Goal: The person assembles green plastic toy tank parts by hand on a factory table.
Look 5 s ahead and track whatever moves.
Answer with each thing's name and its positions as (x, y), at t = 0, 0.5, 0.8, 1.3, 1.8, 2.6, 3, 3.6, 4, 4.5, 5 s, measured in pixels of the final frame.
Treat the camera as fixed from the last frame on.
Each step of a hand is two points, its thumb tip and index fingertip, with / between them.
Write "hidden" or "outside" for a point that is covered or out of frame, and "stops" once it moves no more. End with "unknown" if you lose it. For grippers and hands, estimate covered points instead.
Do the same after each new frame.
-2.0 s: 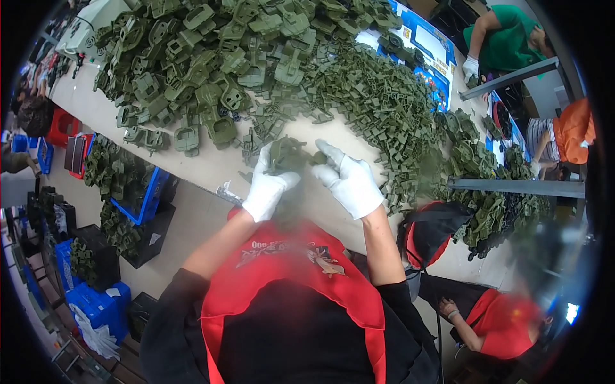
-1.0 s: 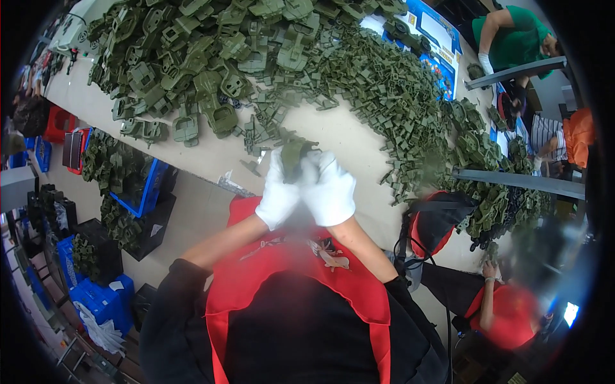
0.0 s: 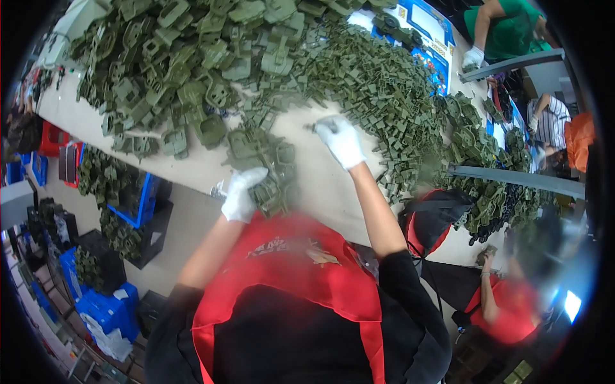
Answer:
green toy vehicle shell half: (259, 173) (268, 191) (268, 192) (267, 194) (266, 186) (254, 190) (252, 182) (260, 161) (260, 165) (265, 162) (266, 162)
green toy vehicle mating shell half: (286, 165) (286, 165) (286, 165) (286, 165) (286, 165) (286, 165) (286, 165) (294, 176) (280, 172) (284, 165) (285, 165)
small green plastic peg: (311, 127) (298, 206) (292, 210) hidden hidden hidden hidden hidden hidden hidden hidden
left hand: (263, 172)/(270, 162) (282, 195)/(281, 183) (281, 202)/(283, 193) (281, 210)/(284, 200) (274, 187)/(277, 175) (269, 199)/(270, 186) (260, 178)/(263, 168) (241, 174)/(269, 152) (280, 181)/(281, 145) (258, 170)/(287, 130) (260, 159)/(287, 126)
right hand: (319, 132)/(322, 124) (300, 210)/(307, 208) (292, 221)/(297, 213) (293, 213)/(295, 211) (305, 197)/(304, 189) (283, 212)/(288, 208) (286, 189)/(289, 179) (312, 166)/(308, 148) (298, 165)/(290, 150) (293, 147)/(296, 126) (292, 145)/(293, 125)

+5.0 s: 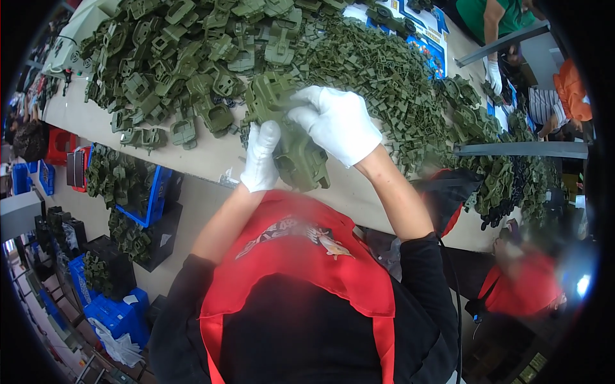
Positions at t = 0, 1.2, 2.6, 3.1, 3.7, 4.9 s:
green toy vehicle shell half: (272, 134) (249, 139) (283, 136) (280, 147) (271, 154) (276, 149)
green toy vehicle mating shell half: (290, 132) (254, 131) (301, 124) (340, 146) (328, 148) (303, 154)
left hand: (267, 126)/(290, 104) (258, 140)/(263, 112) (279, 137)/(286, 116) (256, 131)/(287, 130) (291, 164)/(288, 149) (260, 148)/(289, 138)
right hand: (296, 115)/(296, 99) (288, 161)/(309, 129) (308, 167)/(318, 142) (340, 161)/(348, 152) (311, 181)/(319, 175) (322, 142)/(319, 120)

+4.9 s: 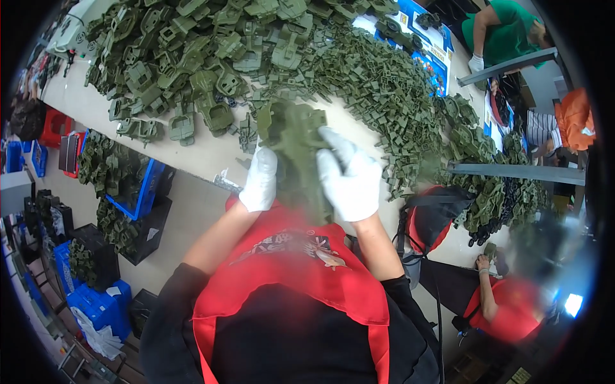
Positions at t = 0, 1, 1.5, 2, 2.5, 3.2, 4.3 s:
green toy vehicle shell half: (279, 154) (274, 156) (260, 146) (252, 154) (265, 138) (262, 150) (266, 154)
green toy vehicle mating shell half: (306, 161) (283, 152) (265, 140) (259, 147) (291, 137) (316, 154) (319, 161)
small green plastic peg: hidden (320, 204) (315, 193) hidden hidden (296, 171) hidden
left hand: (264, 152)/(291, 143) (276, 148)/(294, 133) (259, 150)/(272, 127) (260, 149)/(266, 124) (253, 148)/(268, 119) (276, 153)/(279, 139) (267, 142)/(276, 136)
right hand: (327, 152)/(326, 130) (319, 142)/(304, 138) (283, 207)/(306, 165) (281, 214)/(310, 158) (293, 185)/(324, 148) (300, 184)/(307, 173) (326, 163)/(333, 152)

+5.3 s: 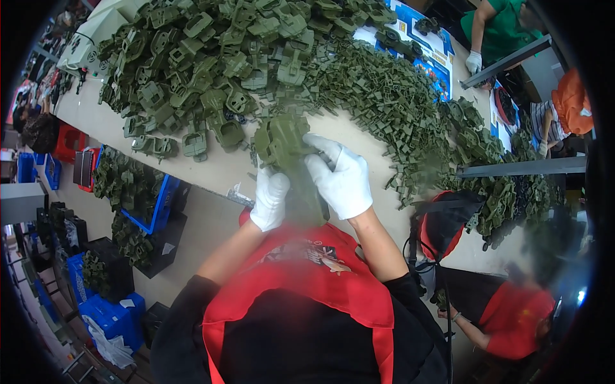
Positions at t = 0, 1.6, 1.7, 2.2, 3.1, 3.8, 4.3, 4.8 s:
green toy vehicle shell half: (279, 161) (303, 220) (300, 217) (322, 214) (332, 198) (304, 210) (309, 198) (299, 199)
green toy vehicle mating shell half: (298, 163) (314, 201) (312, 199) (322, 201) (332, 189) (301, 201) (307, 191) (300, 194)
left hand: (276, 182)/(293, 143) (315, 228)/(317, 209) (313, 224)/(314, 206) (323, 235)/(309, 188) (298, 223)/(299, 179) (302, 218)/(296, 191) (307, 215)/(303, 184) (305, 211)/(302, 183)
right hand: (314, 158)/(311, 139) (325, 221)/(321, 178) (327, 213)/(321, 171) (334, 230)/(327, 178) (372, 183)/(372, 166) (308, 206)/(298, 187) (308, 205)/(304, 178) (293, 228)/(301, 203)

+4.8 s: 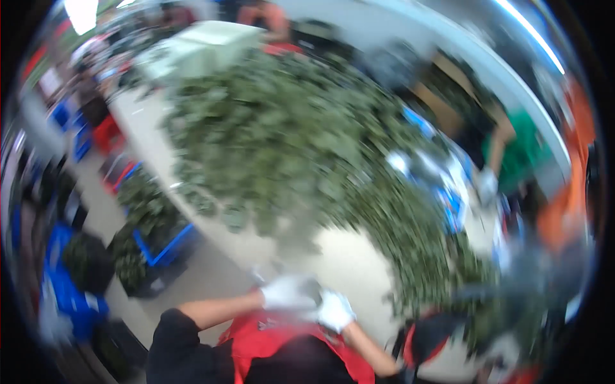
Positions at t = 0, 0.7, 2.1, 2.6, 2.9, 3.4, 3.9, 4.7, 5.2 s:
green toy vehicle shell half: hidden hidden (325, 236) (308, 267) (304, 260) (312, 262) (312, 266) (316, 264) (301, 269)
green toy vehicle mating shell half: hidden hidden (341, 239) (338, 251) stops
small green plastic fitting: hidden hidden hidden hidden (356, 225) (335, 261) (335, 262) (338, 260) hidden
left hand: (313, 304)/(316, 281) (296, 262)/(289, 246) (333, 280)/(313, 229) (294, 253)/(314, 255) (309, 263)/(314, 254) (319, 273)/(313, 249) (319, 279)/(315, 255) (322, 279)/(317, 254) (307, 277)/(307, 263)
right hand: (298, 315)/(309, 297) (491, 259)/(490, 253) (330, 268)/(344, 241) (340, 258)/(347, 251) (355, 227)/(359, 223) (334, 264)/(339, 266) (330, 265)/(335, 267) (333, 261)/(337, 264) (357, 242)/(354, 235)

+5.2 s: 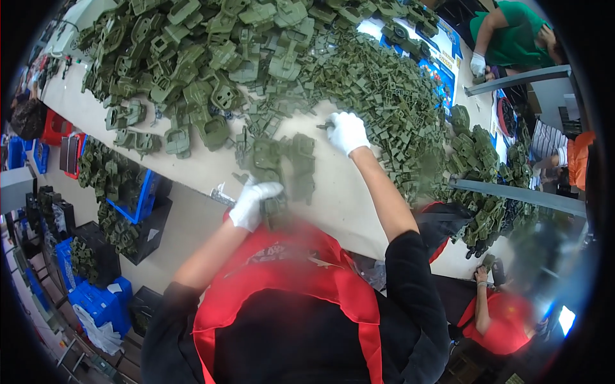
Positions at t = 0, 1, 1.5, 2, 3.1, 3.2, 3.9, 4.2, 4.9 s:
green toy vehicle shell half: (270, 180) (265, 195) (265, 174) (258, 166) (266, 171) (264, 169) (298, 222) (307, 230) (313, 209)
green toy vehicle mating shell half: (302, 167) (302, 167) (288, 170) (323, 167) (276, 183) (274, 180) (296, 245) (299, 250) (304, 222)
small green plastic peg: (325, 126) (292, 213) hidden hidden (312, 225) (313, 221) hidden hidden hidden
left hand: (279, 190)/(276, 170) (280, 210)/(282, 201) (277, 199)/(277, 182) (254, 161)/(251, 127) (277, 175)/(294, 147) (271, 170)/(289, 146) (289, 233)/(286, 191) (304, 254)/(298, 206) (313, 231)/(302, 180)
right hand: (335, 129)/(331, 121) (292, 223)/(297, 216) (306, 186)/(312, 172) (333, 148)/(336, 129) (310, 187)/(316, 147) (311, 193)/(320, 151) (311, 237)/(311, 195) (318, 244)/(317, 198) (313, 221)/(322, 178)

